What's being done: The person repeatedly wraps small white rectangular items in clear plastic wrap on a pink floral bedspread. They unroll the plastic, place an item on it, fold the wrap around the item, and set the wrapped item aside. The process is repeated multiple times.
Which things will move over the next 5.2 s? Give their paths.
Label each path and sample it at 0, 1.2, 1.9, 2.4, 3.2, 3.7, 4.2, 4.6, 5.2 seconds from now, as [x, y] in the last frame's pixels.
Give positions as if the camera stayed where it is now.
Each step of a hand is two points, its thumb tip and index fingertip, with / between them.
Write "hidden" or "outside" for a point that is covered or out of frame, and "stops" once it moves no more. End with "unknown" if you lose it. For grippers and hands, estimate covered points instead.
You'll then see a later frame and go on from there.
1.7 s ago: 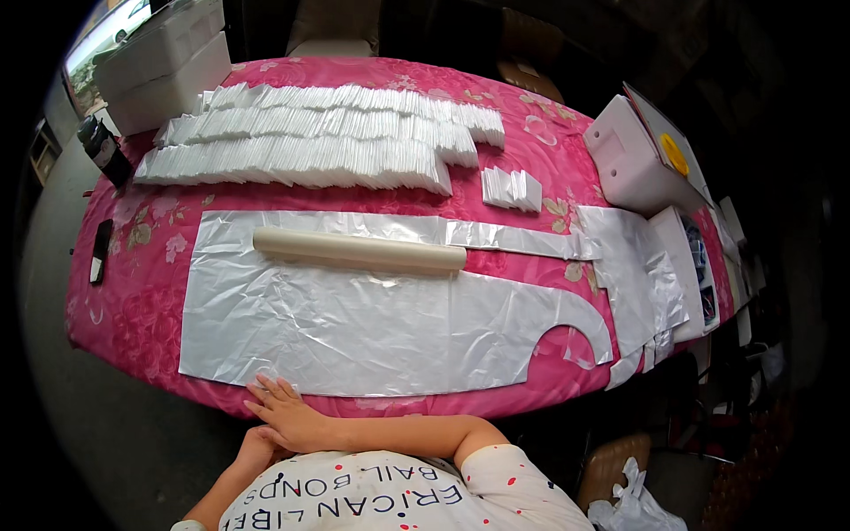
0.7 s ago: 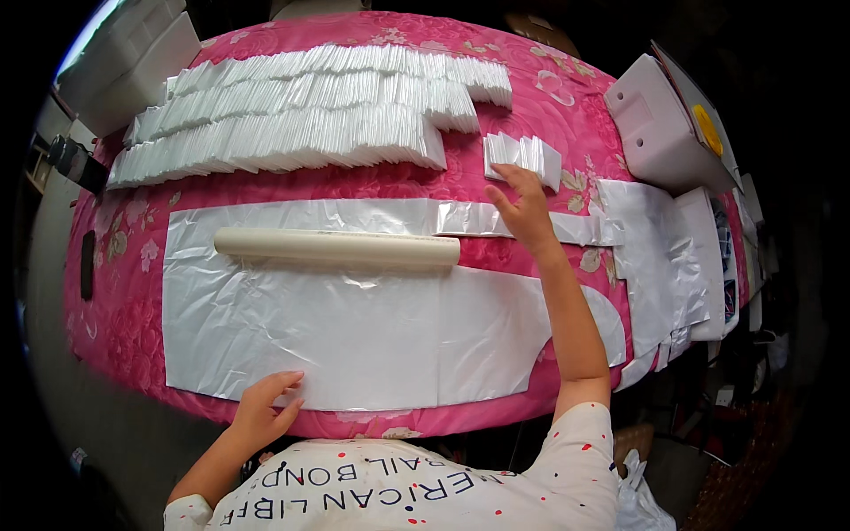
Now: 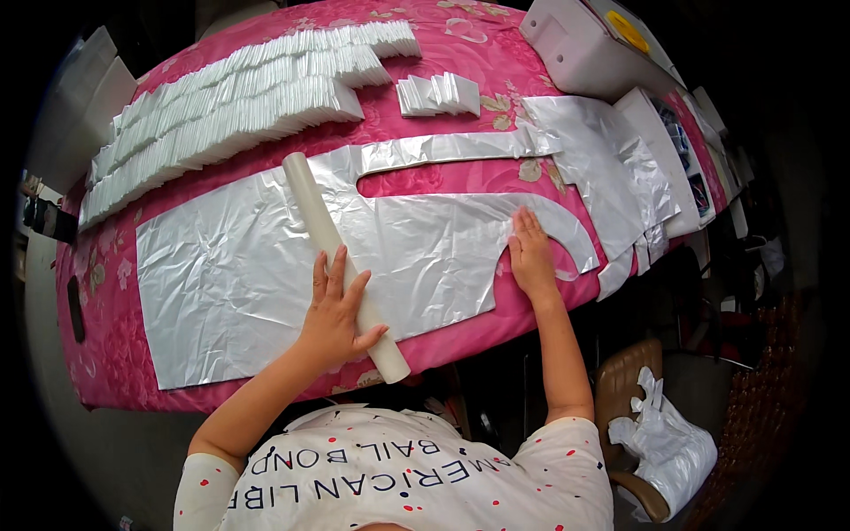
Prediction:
cream plastic tube roller: [343, 265] [354, 270] [356, 280] [352, 272] [352, 272] [352, 272] [335, 278] [203, 316] [158, 322]
thin white plastic apron: [352, 259] [285, 298] [269, 284] [273, 274] [258, 260] [227, 278] [235, 280] [171, 309] [146, 301]
left hand: [380, 327]/[365, 274] [183, 309]/[180, 294] [353, 301]/[343, 256] [351, 298]/[342, 256] [358, 296]/[346, 254] [296, 223]/[304, 204] [248, 190]/[278, 186] [126, 341]/[142, 321] [204, 399]/[170, 386]
right hand: [512, 239]/[516, 216] [380, 385]/[409, 372] [377, 378]/[409, 374] [380, 147]/[367, 155] [192, 249]/[196, 241] [310, 308]/[294, 274] [342, 328]/[322, 280] [224, 394]/[197, 371] [146, 320]/[134, 283]

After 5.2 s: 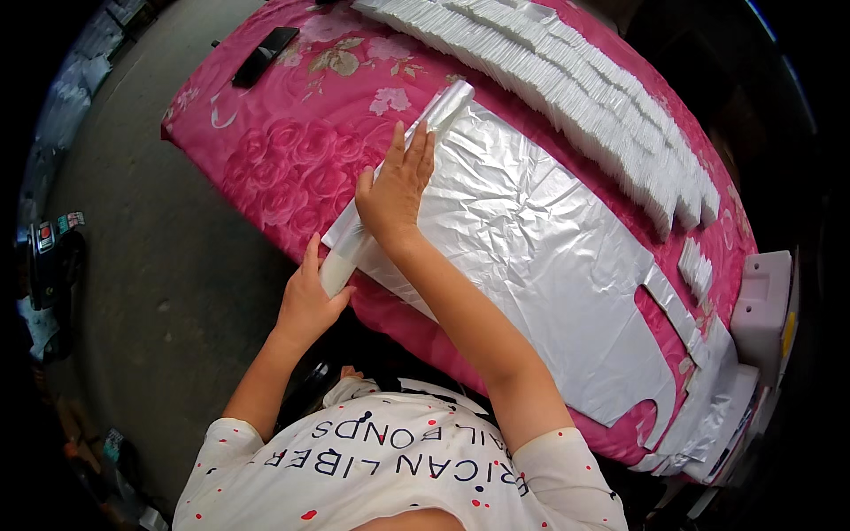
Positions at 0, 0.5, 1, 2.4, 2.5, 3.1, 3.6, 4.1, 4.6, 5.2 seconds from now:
cream plastic tube roller: [392, 186] [484, 240] [474, 317] [533, 308] [533, 305] [533, 305] [641, 308] [560, 279] [585, 242] [585, 242]
thin white plastic apron: [409, 159] [532, 195] [535, 296] [567, 285] [568, 284] [555, 281] [550, 298] [539, 311] [537, 325] [537, 356]
left hand: [354, 290]/[324, 241] [430, 304]/[437, 287] [421, 360]/[421, 365] [492, 318]/[521, 293] [485, 333]/[518, 309] [472, 401]/[509, 357] [467, 395]/[515, 356] [474, 382]/[509, 372] [462, 385]/[492, 381] [508, 376]/[538, 303]
right hand: [373, 165]/[408, 127] [478, 210]/[485, 195] [607, 243]/[600, 240] [611, 240]/[606, 245] [609, 239]/[605, 244] [582, 292]/[596, 259] [624, 334]/[646, 309] [575, 304]/[581, 274] [540, 350]/[532, 322] [535, 345]/[536, 332]

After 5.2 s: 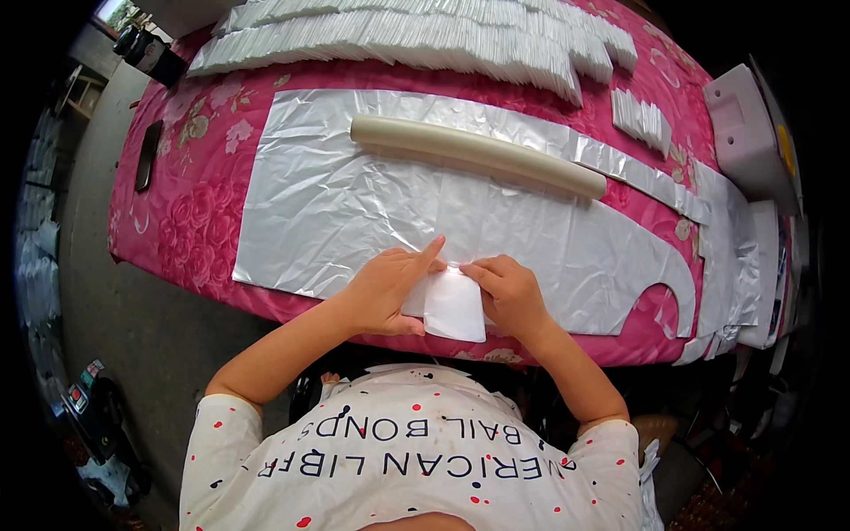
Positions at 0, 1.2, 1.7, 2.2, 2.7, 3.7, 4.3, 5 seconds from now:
cream plastic tube roller: [481, 151] [481, 151] [481, 151] [481, 151] [481, 151] [481, 151] [481, 151] [479, 194]
thin white plastic apron: [454, 299] [463, 232] [460, 282] [454, 229] [469, 235] hidden [678, 135] [678, 136]
left hand: [429, 332]/[442, 240] [435, 262]/[457, 236] [431, 299]/[450, 262] [437, 249]/[412, 192] [477, 279]/[456, 199] [355, 345]/[360, 343] [556, 287]/[586, 251] [482, 274]/[492, 209]
right hand: [474, 284]/[466, 269] [495, 239]/[472, 216] [480, 279]/[466, 267] [470, 232]/[482, 255] [467, 235]/[477, 251] [345, 350]/[336, 323] [669, 140]/[671, 138] [532, 268]/[541, 227]

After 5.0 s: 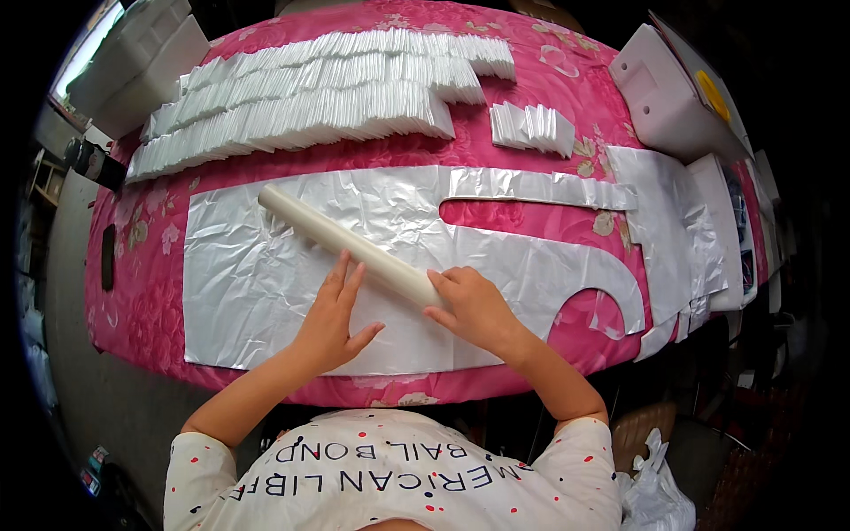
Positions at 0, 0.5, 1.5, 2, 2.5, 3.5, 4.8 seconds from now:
cream plastic tube roller: [365, 255] [430, 282] [430, 299] [434, 295] [429, 299] stops
thin white plastic apron: [379, 292] [414, 271] [356, 300] [329, 280] [329, 280] [332, 277] [315, 274]
left hand: [377, 329]/[367, 270] [439, 349]/[449, 293] [283, 298]/[288, 297] [360, 314]/[373, 280] [410, 315]/[409, 270] [413, 317]/[411, 272] [368, 187]/[398, 197]
right hand: [427, 312]/[430, 271] [593, 281]/[600, 263] [417, 398]/[428, 375] [425, 404]/[452, 394] [420, 360]/[446, 362] [616, 144]/[598, 120] [435, 345]/[431, 300]

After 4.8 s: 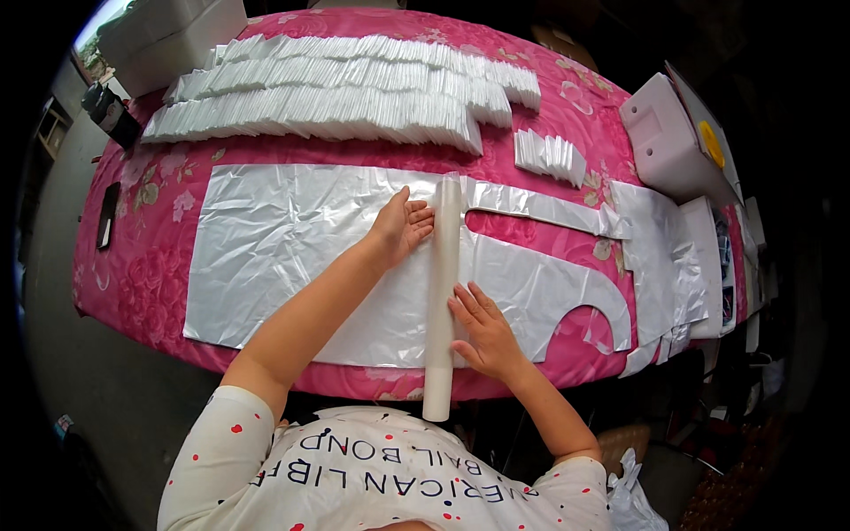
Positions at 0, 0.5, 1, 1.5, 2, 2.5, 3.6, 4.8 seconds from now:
cream plastic tube roller: [442, 295] [308, 280] [235, 267] [221, 290] [310, 295] [328, 351] [371, 384] [372, 307]
thin white plastic apron: [332, 263] [277, 261] [244, 239] [232, 234] [328, 238] [356, 306] [408, 277] [389, 269]
left hand: [403, 186]/[425, 201] [210, 257]/[231, 241] [235, 364]/[200, 334] [201, 383]/[256, 349] [289, 346]/[303, 350] [298, 405]/[305, 403] [283, 407]/[293, 380] [392, 410]/[393, 355]
right hand: [451, 342]/[452, 299] [262, 406]/[236, 375] [209, 289]/[198, 257] [189, 235]/[194, 224] [290, 254]/[307, 238] [400, 229]/[399, 232] [477, 203]/[475, 208] [394, 324]/[386, 291]

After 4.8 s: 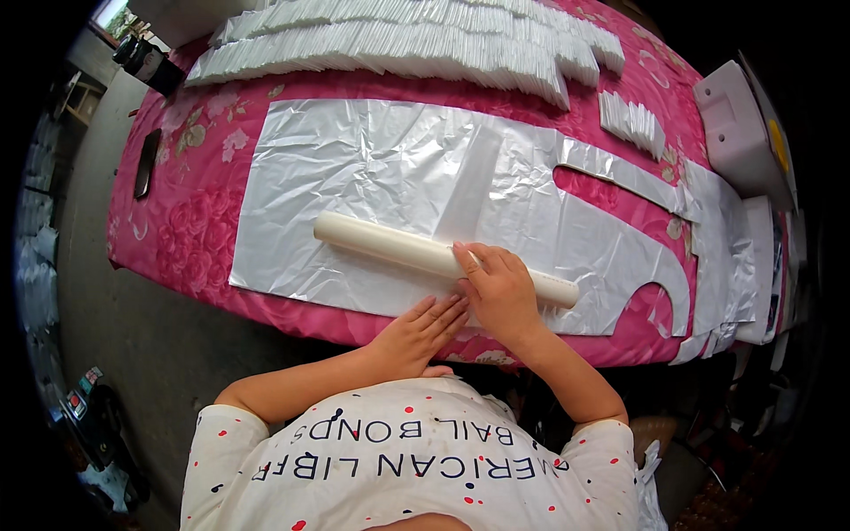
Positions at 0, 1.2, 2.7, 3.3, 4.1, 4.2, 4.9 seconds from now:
cream plastic tube roller: [445, 259] [473, 155] stops
thin white plastic apron: [462, 219] [448, 257] [456, 248] [458, 231] [453, 256] [453, 248] [470, 238]
left hand: [454, 372]/[461, 313] [428, 356]/[454, 334] [451, 314]/[450, 253] [439, 276]/[445, 255] [435, 285]/[437, 243] [434, 275]/[433, 235] [482, 285]/[468, 211]
right hand: [468, 279]/[464, 242] [494, 193]/[481, 162] [466, 257]/[475, 241] [482, 249]/[464, 222] [476, 267]/[472, 261] [475, 262]/[472, 259] [476, 246]/[477, 258]

